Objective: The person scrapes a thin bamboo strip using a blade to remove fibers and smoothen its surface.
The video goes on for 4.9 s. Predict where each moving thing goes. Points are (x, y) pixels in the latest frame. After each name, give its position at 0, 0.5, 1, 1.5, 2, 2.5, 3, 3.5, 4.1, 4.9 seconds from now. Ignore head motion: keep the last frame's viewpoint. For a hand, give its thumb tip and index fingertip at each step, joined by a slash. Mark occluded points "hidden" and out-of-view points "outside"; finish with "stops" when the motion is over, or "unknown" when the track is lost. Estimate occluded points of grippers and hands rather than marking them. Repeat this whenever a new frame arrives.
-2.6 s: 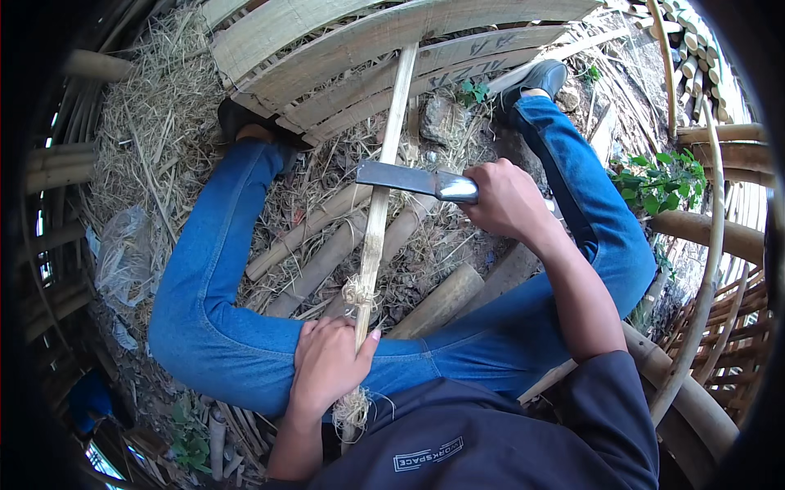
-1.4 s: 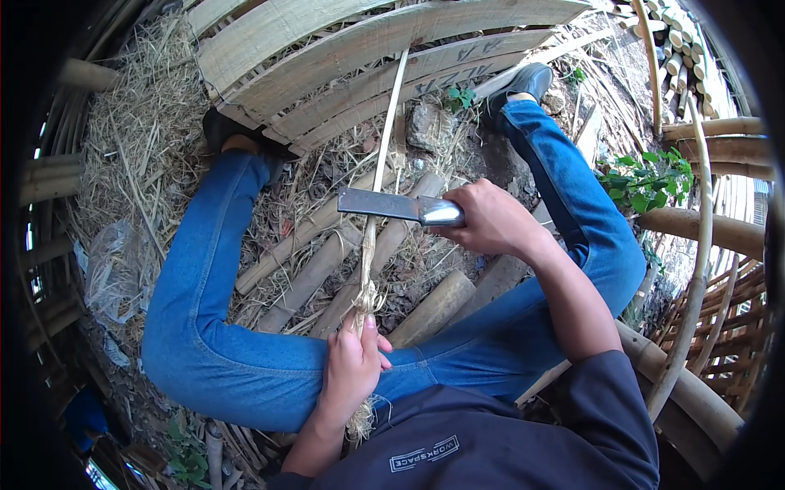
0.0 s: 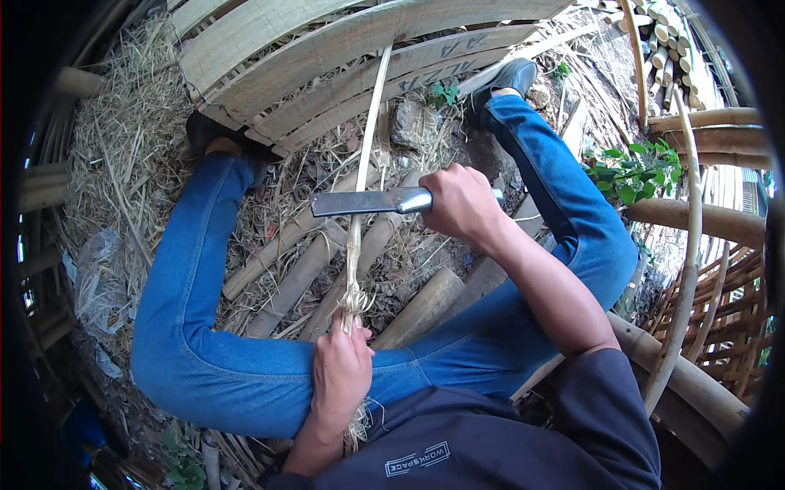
metal-handled flat blade knife: (395, 201) (392, 200) (396, 194) (405, 172) (404, 172) (397, 183) (401, 182) (395, 210) (397, 230) (396, 207)
right hand: (435, 201)/(435, 196) (433, 200)/(432, 198) (433, 194)/(434, 191) (438, 186)/(435, 182) (440, 180)/(439, 178) (440, 181)/(442, 179) (442, 186)/(442, 183) (437, 211)/(435, 208) (438, 217)/(434, 213) (434, 203)/(433, 201)

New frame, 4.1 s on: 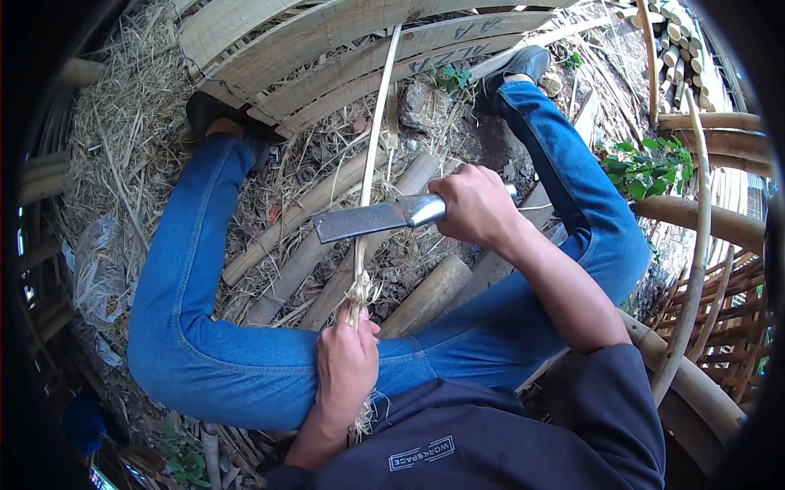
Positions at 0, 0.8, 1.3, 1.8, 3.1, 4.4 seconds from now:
metal-handled flat blade knife: (405, 213) (404, 189) (409, 191) (401, 201) (398, 190) (397, 206)
right hand: (447, 201)/(444, 196) (443, 187)/(442, 184) (449, 186)/(446, 183) (448, 186)/(445, 183) (443, 182)/(443, 180) (442, 195)/(441, 190)

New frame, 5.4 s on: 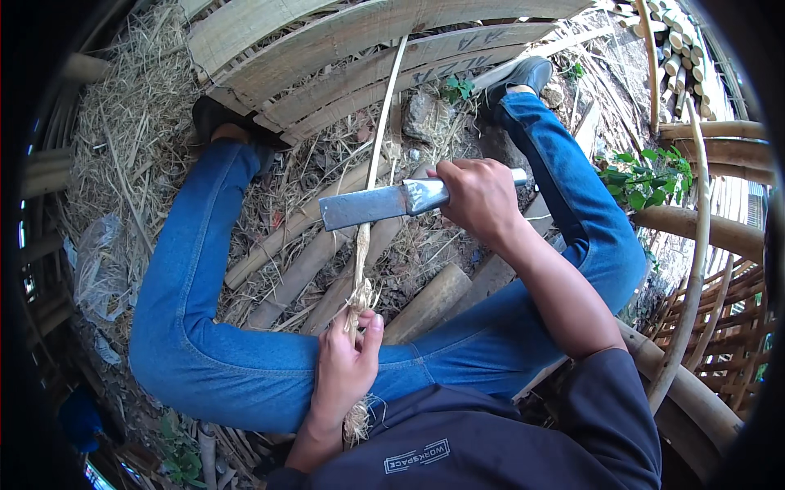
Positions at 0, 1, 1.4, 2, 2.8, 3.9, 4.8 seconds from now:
metal-handled flat blade knife: (405, 198) (399, 213) (397, 213) (395, 216) (393, 212) (412, 180) (404, 196)
left hand: (376, 314)/(370, 311) (372, 316)/(371, 319) (379, 322)/(355, 344) (366, 310)/(362, 340) (358, 305)/(355, 337) (365, 308)/(363, 336) (365, 310)/(363, 338)
right hand: (441, 176)/(445, 179) (438, 211)/(440, 201) (437, 209)/(439, 199) (438, 213)/(437, 203) (438, 208)/(436, 202) (442, 190)/(440, 188) (434, 207)/(431, 205)

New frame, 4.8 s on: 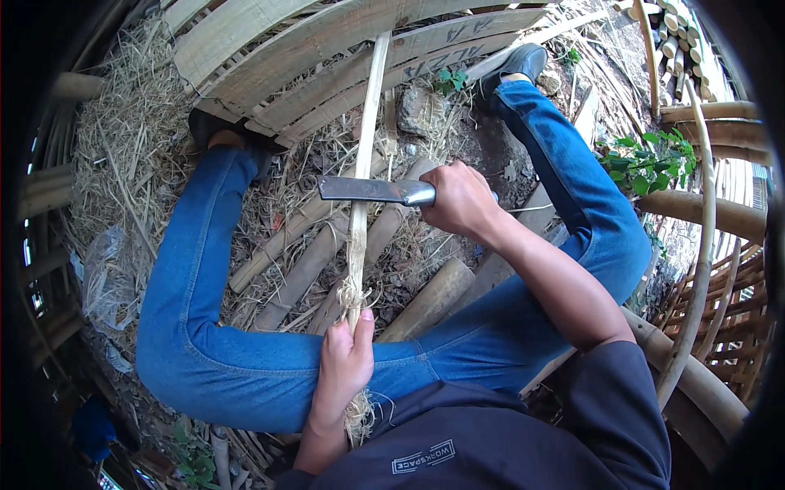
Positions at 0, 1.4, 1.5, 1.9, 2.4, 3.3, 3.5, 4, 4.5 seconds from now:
metal-handled flat blade knife: (400, 192) (404, 168) (397, 188) (414, 153) (411, 161) (418, 154) (412, 161) (409, 182) (405, 179)
right hand: (430, 202)/(428, 200) (442, 179)/(442, 179) (440, 184)/(440, 183) (440, 173)/(439, 171) (438, 174)/(441, 174) (445, 173)/(445, 173) (442, 174)/(442, 174) stops

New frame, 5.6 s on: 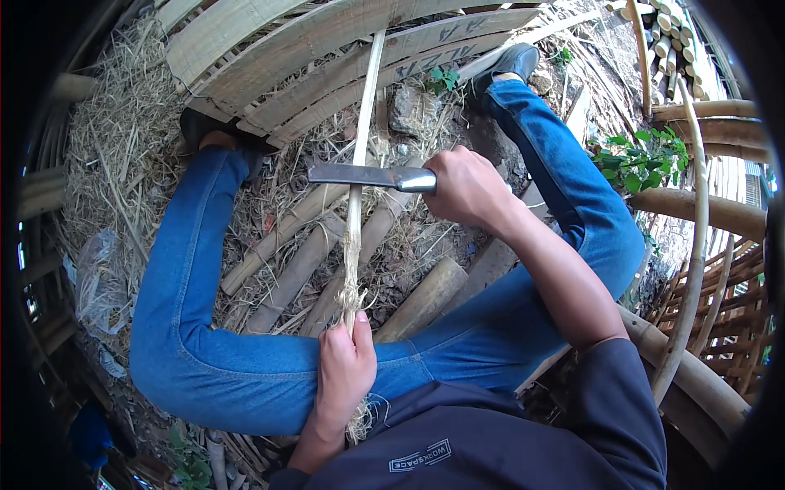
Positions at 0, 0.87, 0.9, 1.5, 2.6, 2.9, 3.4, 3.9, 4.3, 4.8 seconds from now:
metal-handled flat blade knife: (394, 178) (391, 194) (394, 179) (411, 142) (401, 152) (394, 168) (407, 152) (403, 148) (408, 141) (414, 140)
left hand: (363, 306)/(362, 336) (363, 308)/(360, 336) (363, 307)/(361, 335) (372, 304)/(359, 340) (376, 309)/(357, 338) stops
right hand: (439, 179)/(437, 179) (436, 195)/(437, 193) (436, 188)/(438, 187) (441, 161)/(443, 160) (445, 168)/(445, 166) (441, 181)/(443, 178) (442, 172)/(444, 171) (444, 165)/(444, 162) stops

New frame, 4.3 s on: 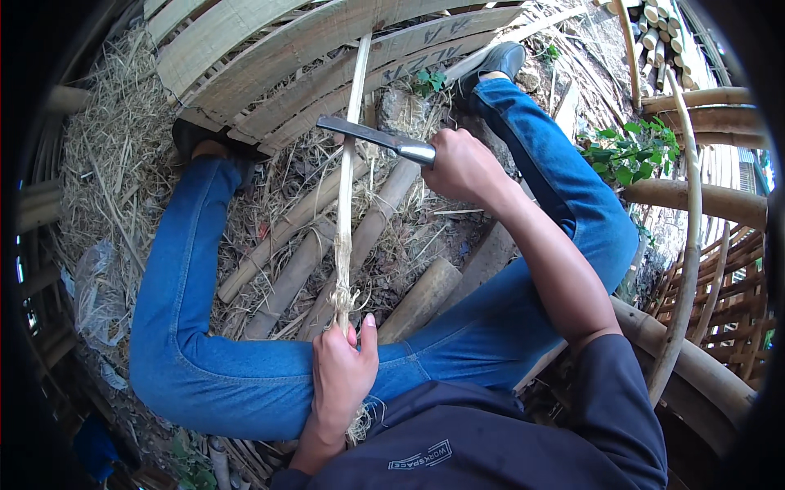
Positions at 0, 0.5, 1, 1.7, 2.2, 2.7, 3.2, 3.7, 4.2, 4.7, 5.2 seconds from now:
metal-handled flat blade knife: (397, 143) (404, 143) (402, 153) (396, 148) (407, 137) (395, 145) (386, 172) (404, 138) (389, 208) (396, 191) (387, 186)
right hand: (432, 163)/(437, 163) (433, 162)/(435, 159) (430, 165)/(434, 164) (412, 159)/(432, 164) (435, 159)/(438, 155) (431, 162)/(435, 158) (429, 173)/(431, 168) (440, 160)/(440, 154) (435, 210)/(440, 201) (435, 194)/(440, 188) (428, 188)/(430, 185)

